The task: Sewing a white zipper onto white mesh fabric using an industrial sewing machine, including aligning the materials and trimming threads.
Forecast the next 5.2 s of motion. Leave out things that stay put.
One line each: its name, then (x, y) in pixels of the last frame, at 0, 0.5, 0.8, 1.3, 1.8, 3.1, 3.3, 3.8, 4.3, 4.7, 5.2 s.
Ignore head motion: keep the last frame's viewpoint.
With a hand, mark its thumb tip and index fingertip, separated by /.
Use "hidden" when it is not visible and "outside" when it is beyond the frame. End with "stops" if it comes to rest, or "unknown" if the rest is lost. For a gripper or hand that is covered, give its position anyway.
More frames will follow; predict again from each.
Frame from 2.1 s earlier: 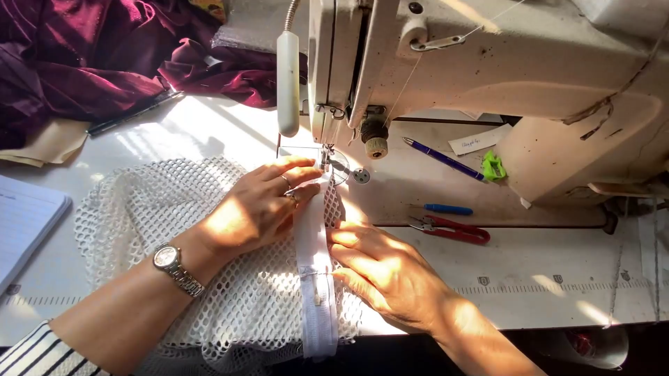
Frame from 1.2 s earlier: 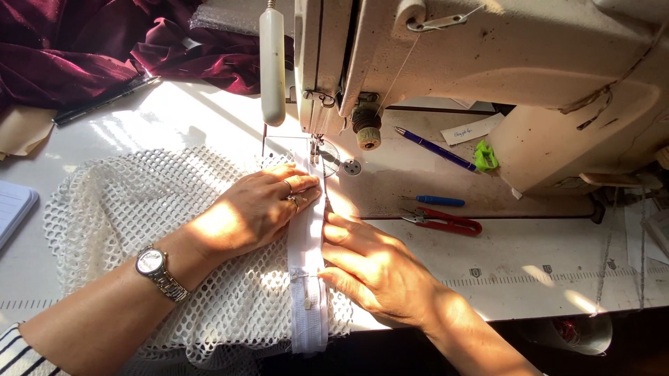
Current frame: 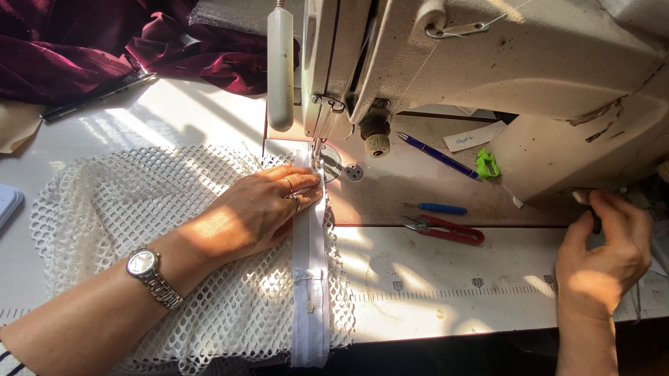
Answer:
white mesh fabric: (178, 240) (178, 240) (179, 241) (182, 257) (198, 314) (132, 244) (100, 259) (118, 241) (133, 217) (141, 205) (144, 202)
white zipper: (309, 259) (311, 257) (312, 256) (315, 256) (308, 298) (330, 293) (332, 293) (324, 278) (309, 263) (314, 257) (314, 255)
left hand: (300, 218)/(321, 199) (306, 222)/(324, 201) (298, 222)/(324, 198) (296, 225)/(324, 194) (204, 293)/(199, 234) (108, 27)/outside (278, 229)/(290, 186) (326, 228)/(308, 242) (307, 238)/(313, 227) (308, 238)/(320, 233) (313, 238)/(318, 230)
right hand: (594, 220)/(595, 194) (587, 223)/(580, 199) (546, 217)/(553, 195) (347, 298)/(342, 281) (310, 330)/(312, 318) (324, 315)/(319, 305) (328, 318)/(322, 307) (341, 300)/(319, 282) (341, 304)/(324, 300) (346, 294)/(326, 302) (338, 294)/(322, 298)

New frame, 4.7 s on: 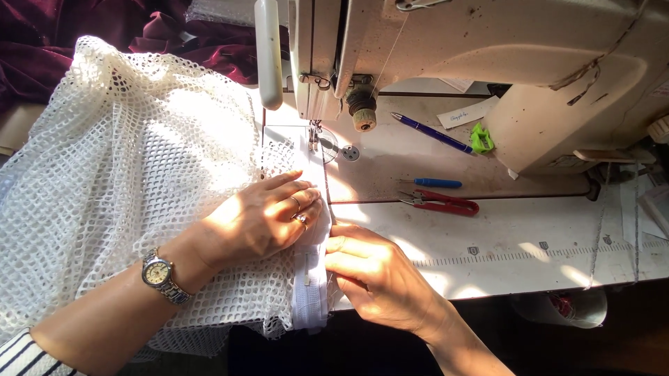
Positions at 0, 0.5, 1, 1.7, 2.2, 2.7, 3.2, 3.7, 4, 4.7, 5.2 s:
left hand: (306, 216)/(318, 211) (311, 217)/(315, 210) (297, 226)/(299, 223) (304, 221)/(307, 219) (298, 223)/(306, 220) (304, 224)/(296, 226) (300, 225)/(304, 219) (300, 212)/(312, 197) (300, 213)/(308, 195) (303, 213)/(302, 197) (305, 208)/(293, 200)
right hand: (341, 263)/(322, 270) (334, 264)/(319, 267) (362, 168)/(357, 154) (358, 166)/(359, 166) (343, 181)/(340, 183) (337, 196)/(315, 181) (339, 195)/(318, 186) (334, 185)/(315, 177) (348, 150)/(335, 144) (328, 202)/(317, 201) (329, 196)/(319, 194)

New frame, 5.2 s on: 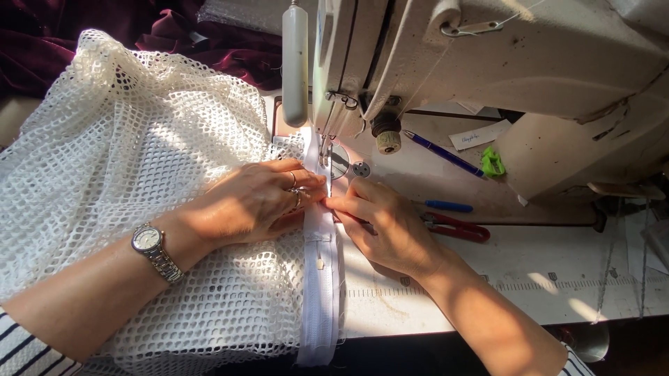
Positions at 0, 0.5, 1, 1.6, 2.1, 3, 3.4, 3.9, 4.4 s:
white mesh fabric: (152, 193) (151, 183) (160, 191) (140, 205) (139, 208) (138, 208) (129, 205) (136, 198) (133, 200)
red thread snips: (455, 228) (455, 228) (455, 228) (440, 229) (432, 222) (365, 201) (332, 188) (308, 180) (288, 164)
left hand: (314, 224)/(300, 214) (304, 195)/(290, 194) (304, 105)/(304, 101) (301, 134)/(289, 138) (298, 139)/(299, 131) (288, 106)/(289, 118) (278, 84)/(276, 93) (284, 147)/(284, 148) (287, 149)/(280, 157)
right hand: (340, 214)/(330, 211) (339, 202)/(322, 191) (340, 202)/(323, 191) (444, 244)/(436, 215) (455, 235)/(429, 203) (389, 211)/(357, 180) (363, 203)/(336, 172) (331, 177)/(327, 164) (306, 169)/(313, 149)

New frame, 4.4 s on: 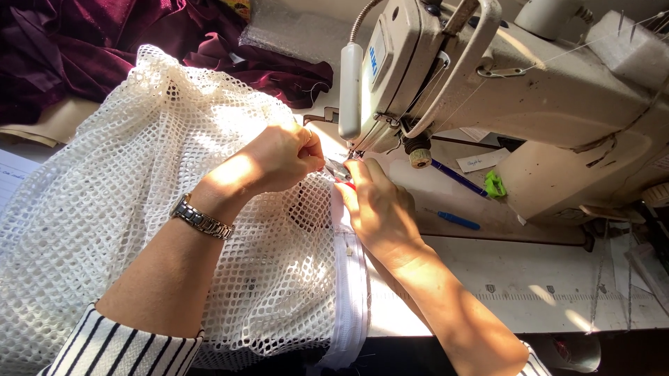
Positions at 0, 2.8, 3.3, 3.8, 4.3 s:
white mesh fabric: (178, 204) hidden hidden (274, 239) (184, 237)
white zipper: (350, 261) (336, 264) stops
red thread snips: (344, 176) (649, 351) (623, 344) (664, 337) (436, 233)
right hand: (337, 184)/(342, 166) (605, 344)/(607, 336) (590, 345)/(592, 343) (630, 316)/(625, 307) (428, 245)/(437, 218)

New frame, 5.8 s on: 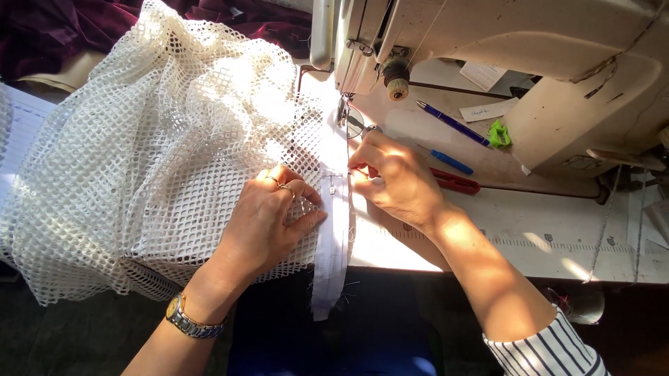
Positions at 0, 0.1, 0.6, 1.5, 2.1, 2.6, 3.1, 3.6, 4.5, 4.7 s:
white mesh fabric: (172, 162) (174, 161) (169, 159) (188, 181) (215, 144) (179, 170) (173, 171) (182, 157) (198, 146) (192, 150)
white zipper: (332, 214) (333, 214) (335, 214) (334, 213) (341, 175) (341, 227) (352, 244) (332, 234) (319, 193) (317, 190)
left hand: (317, 213)/(319, 203) (317, 214)/(317, 203) (320, 214)/(314, 204) (320, 210)/(317, 206) (403, 254)/(412, 243) (247, 251)/(241, 218) (251, 228)/(252, 196) (331, 167)/(346, 156) (319, 161)/(333, 163) (320, 161)/(332, 161)
right hand: (349, 178)/(353, 171) (355, 176)/(357, 171) (331, 180)/(333, 181) (402, 282)/(392, 280) (375, 312)/(357, 305) (375, 323)/(348, 328) (399, 348)/(361, 346) (364, 358)/(324, 352) (372, 185)/(366, 168) (354, 191)/(346, 166)

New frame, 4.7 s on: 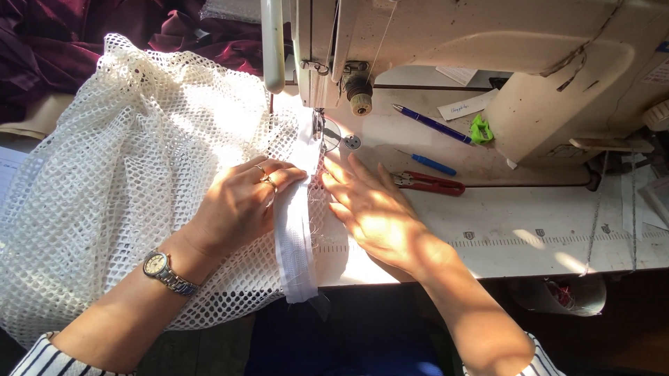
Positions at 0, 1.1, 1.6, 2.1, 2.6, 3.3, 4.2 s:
white mesh fabric: (152, 188) (154, 182) (163, 178) (152, 179) (154, 173) (164, 163) (160, 174)
white zipper: (294, 209) (305, 211) (308, 212) (310, 213) (314, 212) (313, 203) (318, 207)
left hand: (289, 181)/(301, 180) (311, 196)/(316, 185) (312, 198)/(319, 191) (306, 206)/(313, 203) (301, 210)/(308, 199) (310, 189)/(319, 176) (304, 193)/(305, 174)
right hand: (333, 205)/(323, 179) (315, 262)/(336, 265) (326, 251)/(346, 263) (341, 230)/(338, 234) (336, 182)/(324, 178) (329, 172)/(317, 167) (332, 163)/(321, 148)

